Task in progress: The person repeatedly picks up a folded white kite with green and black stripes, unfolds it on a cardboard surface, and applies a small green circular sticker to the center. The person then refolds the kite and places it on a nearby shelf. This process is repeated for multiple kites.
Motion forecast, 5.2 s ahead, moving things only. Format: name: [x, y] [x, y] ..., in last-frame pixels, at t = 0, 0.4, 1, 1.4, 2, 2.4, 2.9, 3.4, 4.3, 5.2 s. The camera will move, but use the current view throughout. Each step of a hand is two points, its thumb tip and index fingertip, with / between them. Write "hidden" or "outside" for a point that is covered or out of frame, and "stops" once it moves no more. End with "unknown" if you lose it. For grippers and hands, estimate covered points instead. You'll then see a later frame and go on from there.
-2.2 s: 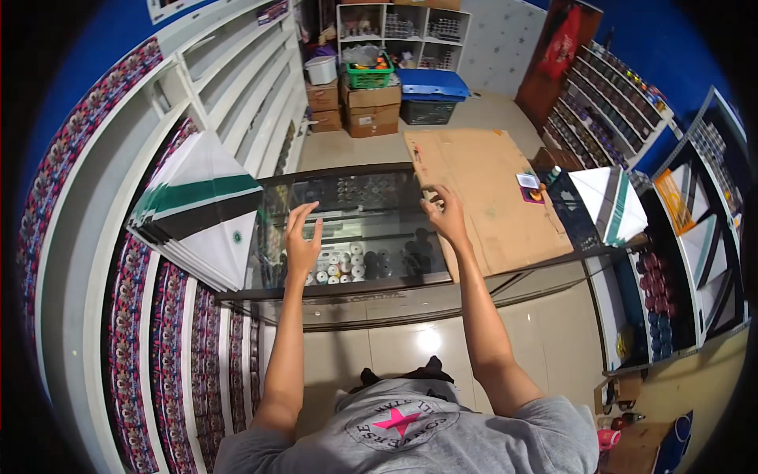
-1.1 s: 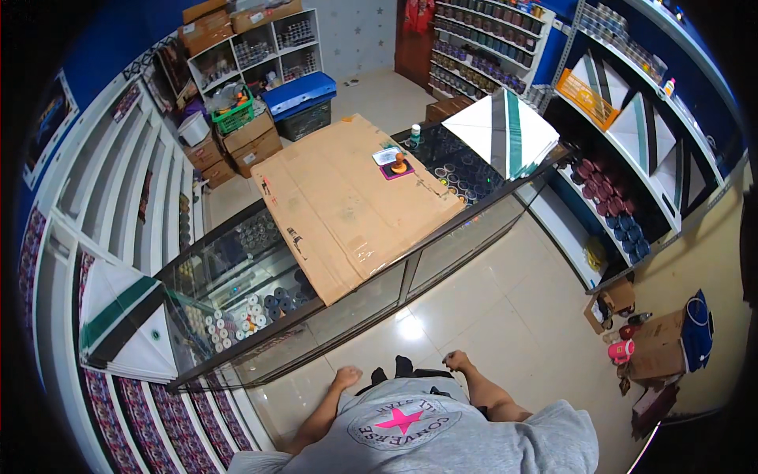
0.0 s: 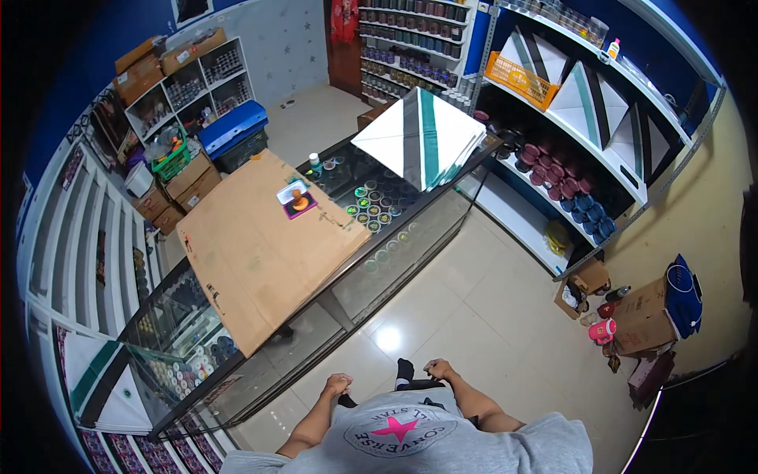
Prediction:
left hand: [351, 381]/[353, 380] [369, 371]/[372, 370] [357, 374]/[365, 371] [372, 356]/[379, 355] [405, 341]/[407, 343] [397, 341]/[400, 342] [402, 329]/[406, 329] [428, 304]/[429, 304] [438, 167]/[435, 160] [406, 135]/[398, 123]
right hand: [427, 370]/[423, 370] [440, 355]/[436, 357] [436, 355]/[431, 354] [453, 339]/[447, 340] [476, 328]/[471, 330] [472, 316]/[466, 318] [475, 311]/[470, 312] [486, 285]/[483, 287] [482, 151]/[481, 144] [473, 127]/[473, 119]

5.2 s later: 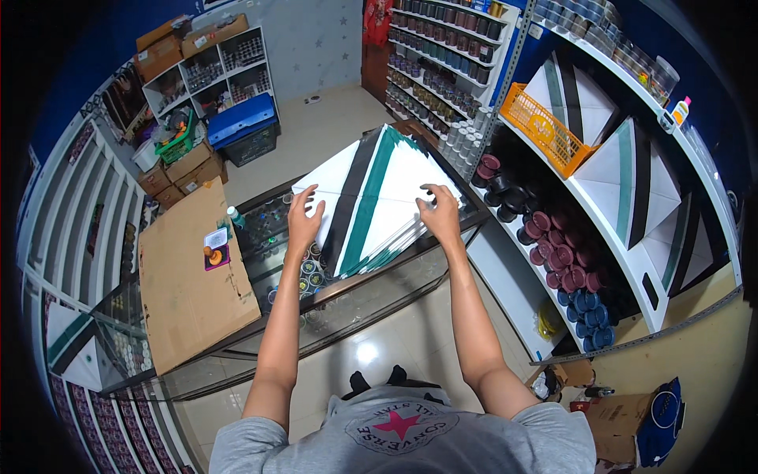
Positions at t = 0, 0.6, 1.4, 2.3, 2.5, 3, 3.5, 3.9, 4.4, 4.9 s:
white kite with green and black stripes: [368, 197] [366, 198] [362, 197] [364, 198] [365, 198] [361, 196] [359, 193] [364, 195] [363, 190] [358, 179]
left hand: [322, 203]/[316, 185] [320, 222]/[315, 206] [321, 224]/[315, 209] [321, 226]/[315, 211] [321, 226]/[316, 211] [321, 226]/[316, 211] [319, 223]/[314, 209] [299, 207]/[295, 199] [272, 190]/[268, 183] [256, 191]/[251, 189]
right hand: [421, 202]/[424, 188] [418, 208]/[423, 198] [417, 203]/[420, 193] [423, 211]/[425, 202] [424, 209]/[426, 200] [419, 203]/[420, 194] [412, 200]/[410, 193] [428, 200]/[427, 191] [444, 199]/[442, 191] [442, 177]/[440, 169]

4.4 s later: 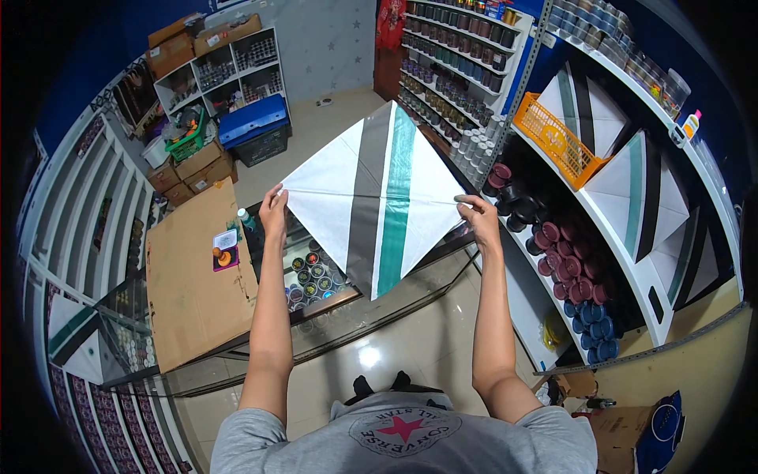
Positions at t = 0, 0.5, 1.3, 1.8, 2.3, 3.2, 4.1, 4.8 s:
white kite with green and black stripes: [378, 197] [373, 186] [376, 185] [374, 193] [374, 188] [370, 182] [349, 179] [343, 202]
left hand: [285, 192]/[282, 185] [269, 193]/[264, 191] [272, 205]/[267, 201] [292, 202]/[296, 198] [300, 195]/[302, 188] [294, 188]/[295, 181] [260, 155]/[259, 149] [231, 195]/[229, 188]
right hand: [459, 209]/[456, 200] [458, 186]/[456, 179] [432, 209]/[433, 194] [439, 209]/[436, 192] [440, 190]/[436, 182] [446, 207]/[440, 195] [446, 221]/[439, 203] [450, 209]/[443, 194]

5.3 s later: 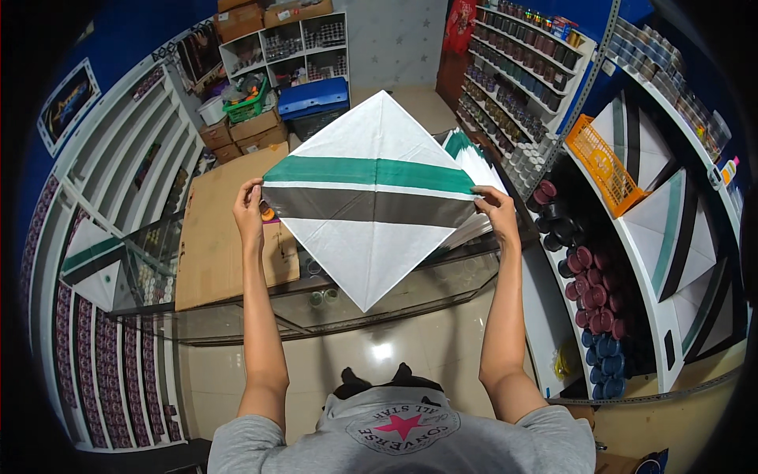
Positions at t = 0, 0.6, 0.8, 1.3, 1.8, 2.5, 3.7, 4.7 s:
white kite with green and black stripes: [374, 193] [308, 203] [271, 209] [227, 223] [227, 216] [196, 208] [198, 227] [216, 231]
left hand: [257, 186]/[261, 181] [204, 209]/[209, 203] [181, 220]/[185, 214] [158, 234]/[161, 229] [158, 231]/[160, 226] [141, 224]/[142, 219] [158, 240]/[157, 235] [179, 247]/[178, 238]
right hand: [477, 205]/[472, 192] [419, 199]/[413, 188] [382, 199]/[376, 189] [322, 205]/[318, 196] [323, 191]/[319, 184] [279, 180]/[277, 174] [252, 201]/[251, 196] [260, 203]/[261, 196]

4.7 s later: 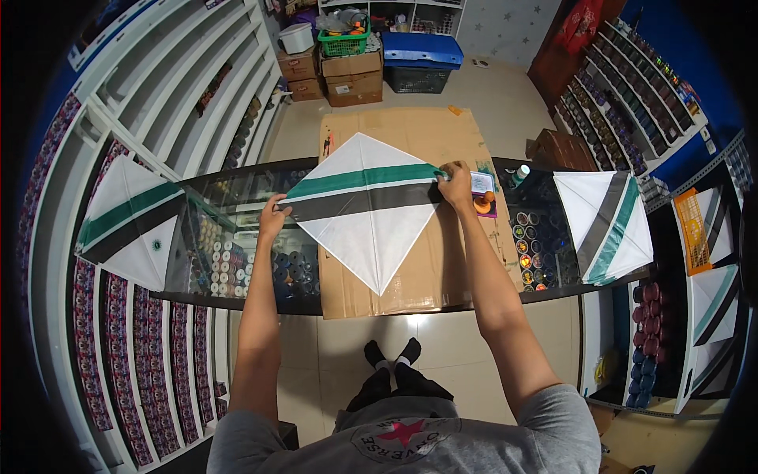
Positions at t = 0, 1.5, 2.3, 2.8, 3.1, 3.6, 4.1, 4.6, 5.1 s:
stamp with orange wooden handle: [483, 203] [478, 200] [392, 228] [391, 231] [392, 230] [433, 198] [475, 200] [478, 200] [481, 200]
left hand: [290, 209]/[285, 196] [355, 221]/[352, 206] [355, 221]/[352, 206] unknown
right hand: [443, 176]/[443, 168] [477, 196]/[478, 184] [391, 225]/[392, 218] [390, 233]/[389, 222] [390, 229]/[389, 218] [430, 194]/[435, 185] [474, 192]/[480, 189] [467, 188]/[477, 175] [434, 178]/[439, 165]

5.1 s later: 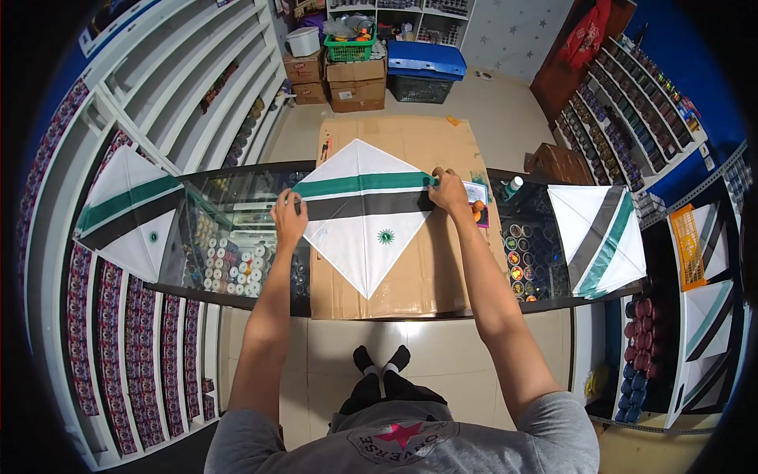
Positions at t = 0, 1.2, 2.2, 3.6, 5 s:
white kite with green and black stripes: [361, 204] [360, 207] [363, 158] [392, 155] [315, 199]
left hand: [304, 203]/[299, 198] [287, 201]/[284, 197] [257, 159]/[258, 154] [265, 143]/[269, 140] [209, 150]/[208, 143]
right hand: [431, 188]/[436, 175] [428, 184]/[429, 182] [463, 141]/[464, 132] [433, 87]/[434, 77] [410, 105]/[407, 94]

